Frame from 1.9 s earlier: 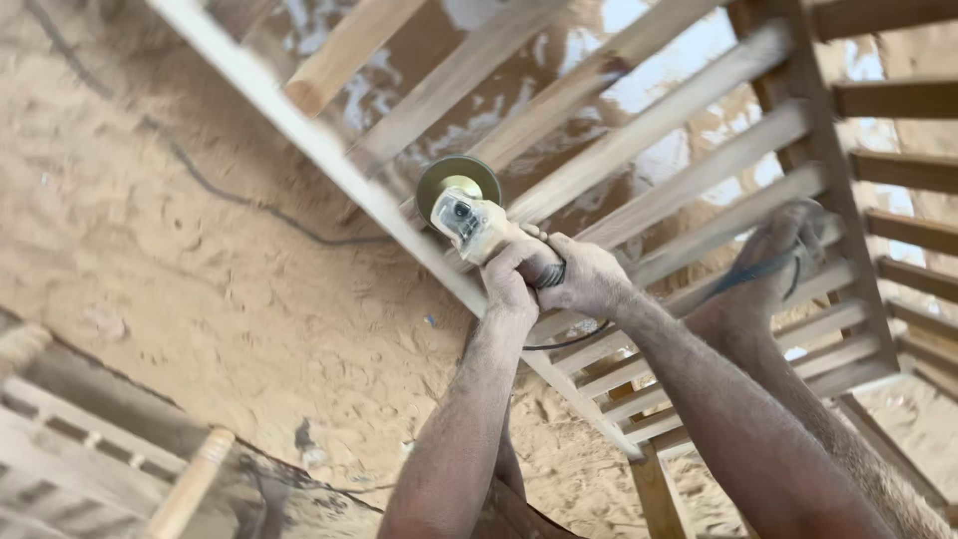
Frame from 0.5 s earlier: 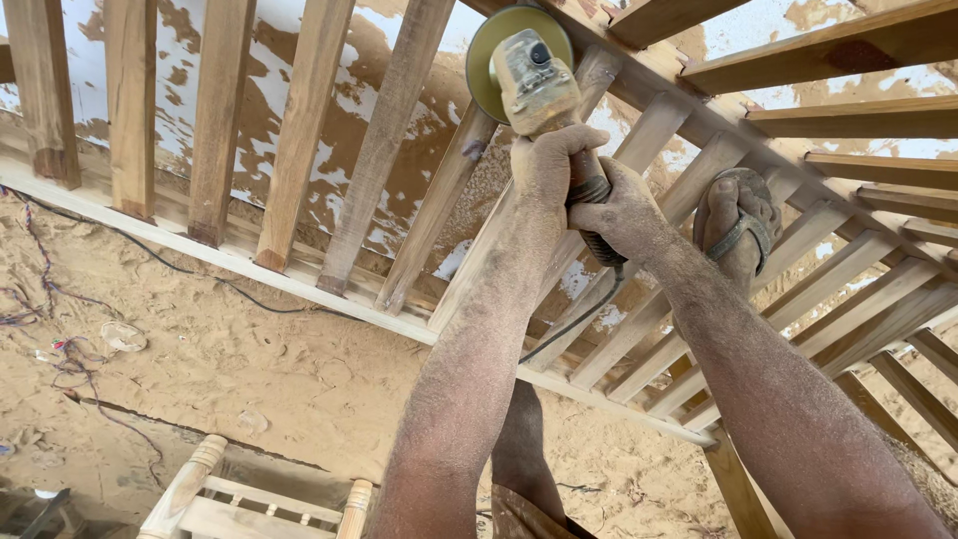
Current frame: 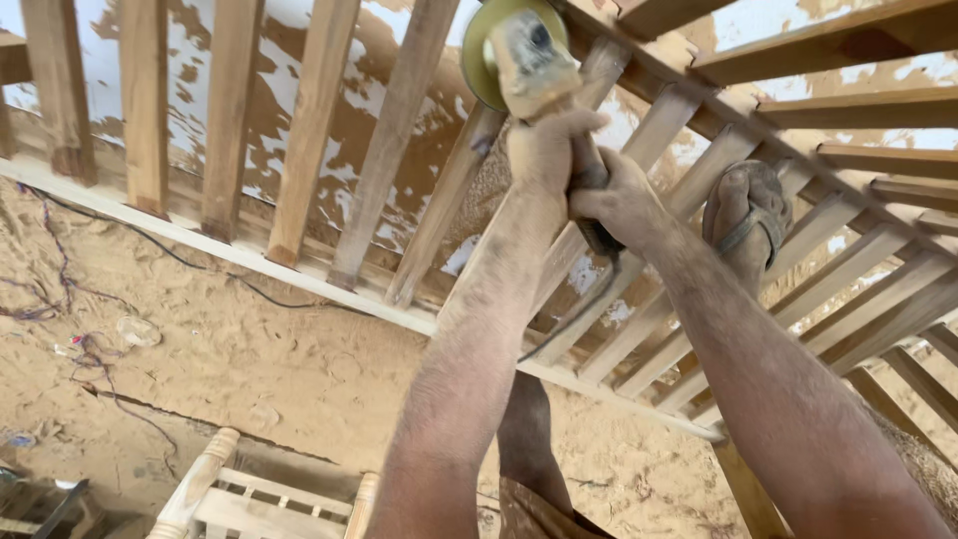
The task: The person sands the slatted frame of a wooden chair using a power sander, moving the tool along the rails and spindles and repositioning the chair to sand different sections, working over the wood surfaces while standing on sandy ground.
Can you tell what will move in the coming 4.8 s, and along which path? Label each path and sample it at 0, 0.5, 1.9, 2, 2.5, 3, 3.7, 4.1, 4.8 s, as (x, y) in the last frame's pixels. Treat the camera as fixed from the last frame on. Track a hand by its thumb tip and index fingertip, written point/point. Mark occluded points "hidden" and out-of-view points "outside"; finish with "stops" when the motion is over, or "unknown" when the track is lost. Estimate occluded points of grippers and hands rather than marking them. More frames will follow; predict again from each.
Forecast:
corded angle grinder with sanding disc: (542, 90) (545, 95) (488, 208) (480, 221) (531, 146) (483, 246) (375, 257) stops
left hand: (594, 127)/(575, 124) (598, 126)/(583, 123) (531, 239)/(520, 221) (522, 253)/(511, 230) (586, 167)/(579, 148) (523, 271)/(513, 252) (403, 277)/(401, 263) stops
right hand: (570, 206)/(571, 176) (574, 206)/(579, 172) (518, 293)/(524, 247) (514, 304)/(522, 263) (582, 239)/(578, 191) (523, 318)/(530, 273) (431, 318)/(432, 274) (444, 319)/(445, 276) (443, 314)/(442, 275)

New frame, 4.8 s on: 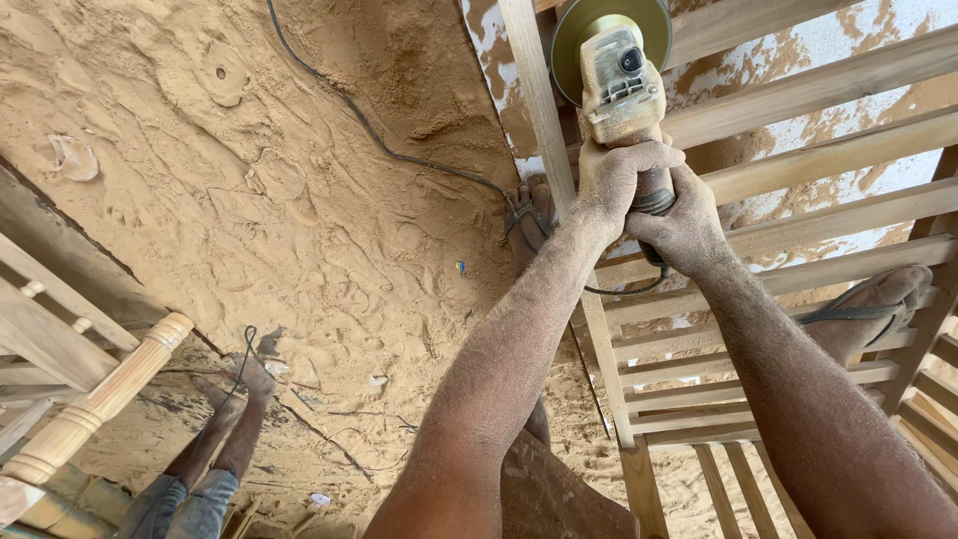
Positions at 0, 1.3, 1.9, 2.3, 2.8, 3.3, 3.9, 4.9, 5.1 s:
corded angle grinder with sanding disc: (624, 103) (622, 131) (629, 128) (664, 151) (750, 102) (811, 106) (687, 109) outside outside
left hand: (674, 157)/(658, 135) (671, 180)/(659, 159) (678, 178)/(665, 156) (729, 191)/(713, 171) (789, 166)/(769, 136) (877, 154)/(848, 133) (777, 145)/(750, 128) outside outside
right hand: (622, 219)/(641, 180) (623, 244)/(646, 205) (626, 236)/(645, 193) (681, 259)/(694, 215) (688, 221)/(694, 193) (783, 225)/(794, 195) (719, 214)/(733, 169) (897, 141)/(890, 114) (903, 122)/(891, 97)

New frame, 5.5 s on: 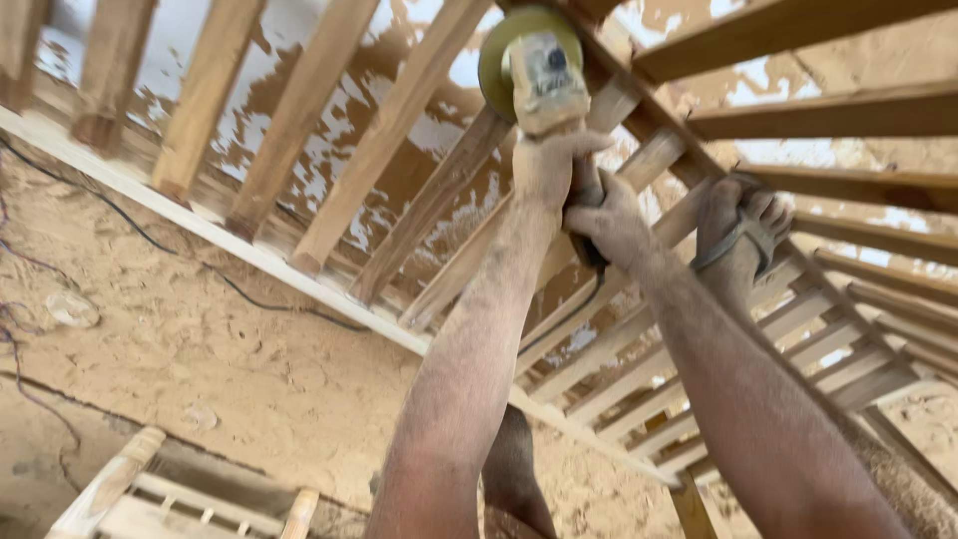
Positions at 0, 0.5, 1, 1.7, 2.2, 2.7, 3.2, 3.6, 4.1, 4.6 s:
corded angle grinder with sanding disc: (551, 102) (525, 142) (483, 199) (469, 253) (404, 252) (359, 234) (358, 232) (382, 248) (383, 237) (424, 221)
left hand: (598, 152)/(589, 130) (566, 183)/(554, 171) (520, 239)/(505, 218) (522, 268)/(515, 258) (439, 282)/(433, 265) (384, 258)/(390, 246) (383, 259)/(383, 247) (404, 276)/(403, 260) (409, 275)/(404, 248) (448, 275)/(438, 250)
right hand: (566, 215)/(568, 189) (536, 248)/(543, 217) (497, 294)/(510, 257) (539, 324)/(545, 283) (470, 319)/(465, 274) (420, 304)/(420, 264) (423, 306)/(424, 264) (438, 323)/(447, 288) (433, 322)/(436, 290) (457, 315)/(469, 283)

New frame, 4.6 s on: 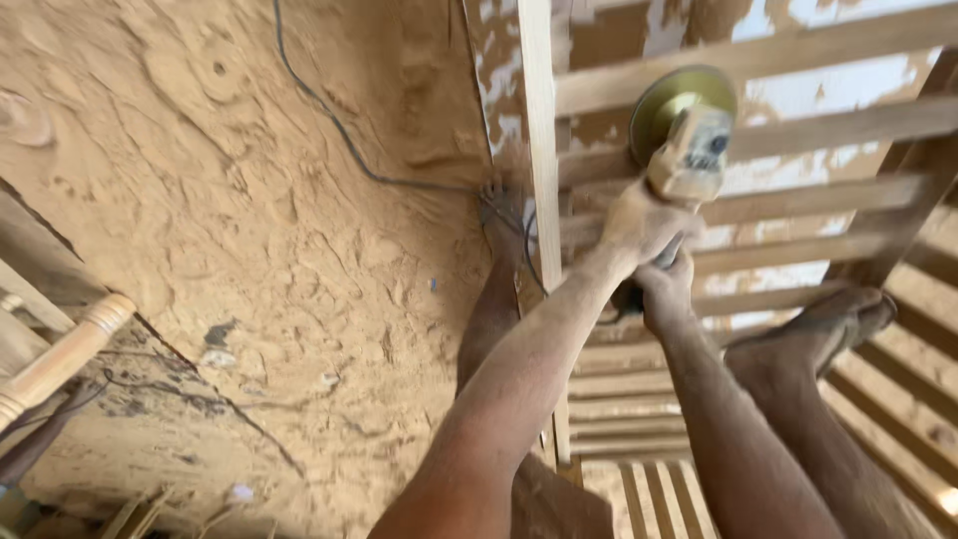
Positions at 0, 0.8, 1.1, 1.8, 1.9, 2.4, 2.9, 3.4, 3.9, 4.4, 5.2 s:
corded angle grinder with sanding disc: (687, 166) (921, 65) (889, 91) (896, 123) (907, 97) (836, 101) (741, 117) (626, 138) (783, 160) (634, 16) (635, 59)
left hand: (697, 233)/(683, 201) (930, 135)/(906, 111) (892, 161)/(863, 137) (904, 185)/(878, 159) (924, 164)/(894, 141) (853, 170)/(831, 147) (759, 181)/(749, 160) (653, 196)/(644, 171) (796, 227)/(777, 201) (683, 78)/(663, 59) (686, 110)/(670, 98)
right hand: (627, 260)/(638, 238) (816, 169)/(825, 143) (792, 188)/(792, 166) (808, 206)/(801, 183) (811, 193)/(809, 171) (754, 201)/(760, 178) (674, 215)/(685, 190) (591, 237)/(604, 207) (711, 252)/(712, 231) (620, 153)/(634, 113) (625, 187)/(648, 149)

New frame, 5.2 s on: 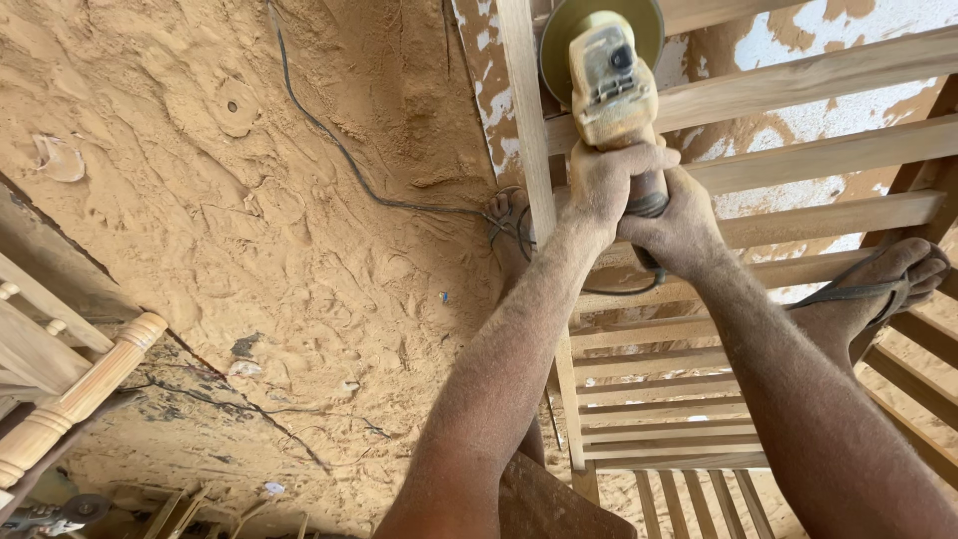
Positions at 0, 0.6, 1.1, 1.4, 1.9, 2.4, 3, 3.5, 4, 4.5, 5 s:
corded angle grinder with sanding disc: (615, 103) (632, 85) (643, 96) (635, 92) (632, 103) (673, 121) (612, 69) (621, 69) (645, 108) (619, 93) (957, 31)
left hand: (665, 158)/(652, 141) (686, 142)/(663, 122) (706, 161)/(618, 131) (701, 152)/(615, 133) (695, 168)/(611, 147) (741, 195)/(669, 163) (670, 129)/(647, 108) (667, 134)/(646, 114) (694, 162)/(675, 140) (669, 151)/(652, 136) (943, 123)/(904, 95)
right hand: (611, 227)/(635, 186) (618, 214)/(639, 175) (659, 201)/(631, 188) (663, 197)/(629, 182) (664, 210)/(630, 203) (633, 256)/(664, 229) (594, 207)/(629, 160) (592, 206)/(636, 155) (623, 230)/(661, 176) (608, 222)/(640, 174) (822, 159)/(838, 135)

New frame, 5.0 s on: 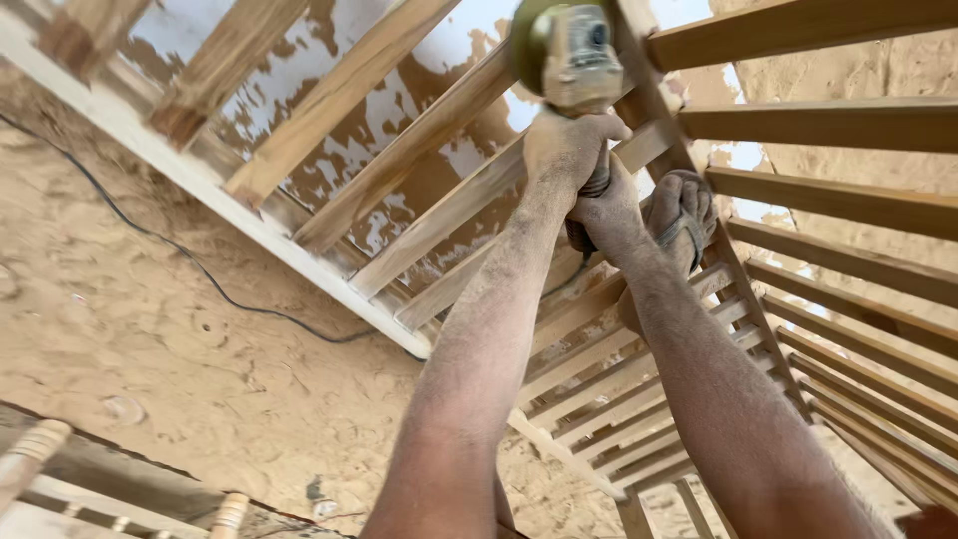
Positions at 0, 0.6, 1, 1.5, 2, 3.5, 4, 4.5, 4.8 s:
corded angle grinder with sanding disc: (579, 78) (561, 68) (556, 61) (544, 95) (490, 135) (422, 248) (471, 209) (313, 171) (335, 183)
left hand: (614, 140)/(586, 128) (611, 118)/(584, 107) (608, 111)/(580, 96) (586, 141)/(569, 137) (536, 180)/(518, 168) (469, 270)/(456, 265) (492, 249)/(472, 223) (352, 201)/(354, 184) (371, 208)/(372, 196)
right hand: (552, 203)/(567, 172) (540, 200)/(559, 166) (538, 195)/(558, 157) (531, 215)/(556, 172) (491, 248)/(521, 186) (474, 322)/(489, 278) (479, 292)/(498, 244) (363, 265)/(366, 209) (387, 274)/(395, 217)

